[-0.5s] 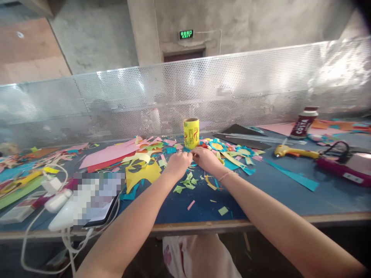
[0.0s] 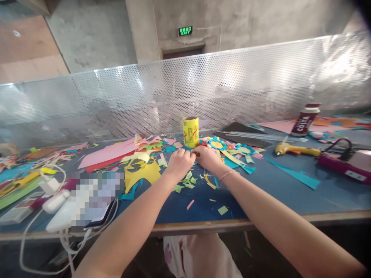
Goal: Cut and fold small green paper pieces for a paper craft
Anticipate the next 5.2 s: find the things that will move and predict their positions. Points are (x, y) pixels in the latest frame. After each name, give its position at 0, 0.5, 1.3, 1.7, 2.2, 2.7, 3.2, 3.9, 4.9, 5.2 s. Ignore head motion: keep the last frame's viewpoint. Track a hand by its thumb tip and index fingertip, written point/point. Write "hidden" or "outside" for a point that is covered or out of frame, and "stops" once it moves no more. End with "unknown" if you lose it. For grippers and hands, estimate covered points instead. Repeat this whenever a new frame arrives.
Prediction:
left hand: (188, 158)/(191, 158) (190, 156)/(191, 159) (186, 154)/(185, 155) (185, 152)/(184, 153) (186, 152)/(183, 155) (184, 150)/(182, 151) (190, 153)/(187, 151) stops
right hand: (196, 156)/(192, 158) (197, 155)/(192, 158) (194, 152)/(187, 150) (191, 152)/(188, 151) (190, 153)/(187, 153) (189, 156)/(185, 153) (191, 152)/(191, 155) (192, 150)/(190, 145) (192, 152)/(186, 148) (192, 151)/(186, 144)

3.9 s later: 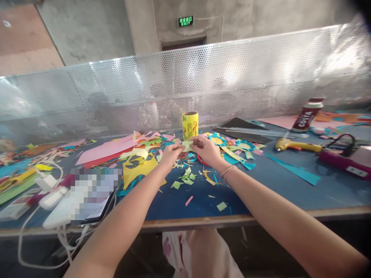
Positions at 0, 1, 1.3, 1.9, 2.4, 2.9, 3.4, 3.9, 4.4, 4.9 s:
small light green paper piece: (187, 145) (186, 147) (186, 145) (185, 148) (185, 146) (187, 146) (186, 148) (184, 147) (184, 146) (177, 143)
left hand: (186, 147)/(186, 149) (186, 147)/(184, 147) (187, 147)/(185, 149) (182, 147)/(185, 147) (183, 147)/(186, 146) (187, 147)/(190, 148) (186, 149)/(188, 150) (186, 145)/(186, 148) (186, 146)/(184, 150) (177, 143)/(176, 146)
right hand: (191, 145)/(188, 141) (191, 148)/(185, 144) (191, 147)/(184, 139) (191, 149)/(180, 145) (190, 150)/(179, 145) (189, 147)/(186, 147) (188, 148)/(186, 149) (187, 146)/(184, 147) (189, 147)/(186, 148) (196, 143)/(195, 145)

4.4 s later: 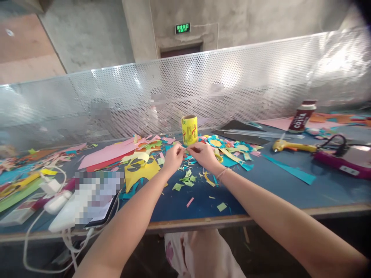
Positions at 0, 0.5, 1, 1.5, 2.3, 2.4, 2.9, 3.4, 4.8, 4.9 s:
left hand: (186, 148)/(184, 153) (177, 146)/(176, 149) (185, 148)/(183, 152) (184, 147)/(181, 151) (185, 145)/(185, 151) (186, 145)/(185, 151) (188, 147)/(183, 151) (188, 147)/(184, 151) (184, 149)/(183, 149) (184, 149)/(184, 149)
right hand: (189, 149)/(186, 151) (196, 145)/(195, 147) (185, 151)/(186, 155) (186, 153)/(182, 150) (186, 154)/(183, 149) (186, 153)/(184, 149) (185, 153)/(184, 150) (186, 152)/(184, 150) (186, 151)/(187, 153) (186, 151)/(187, 153)

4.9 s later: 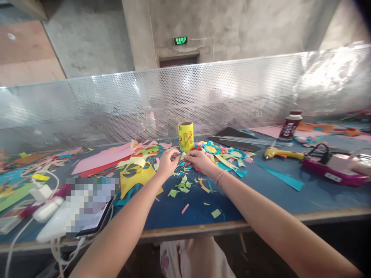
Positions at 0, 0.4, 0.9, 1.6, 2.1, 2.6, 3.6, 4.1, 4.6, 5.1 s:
right hand: (182, 158)/(183, 160) (183, 157)/(185, 160) (183, 157)/(185, 160) (187, 154)/(186, 151) (186, 154)/(179, 153) (188, 157)/(178, 156) (186, 155)/(182, 153) stops

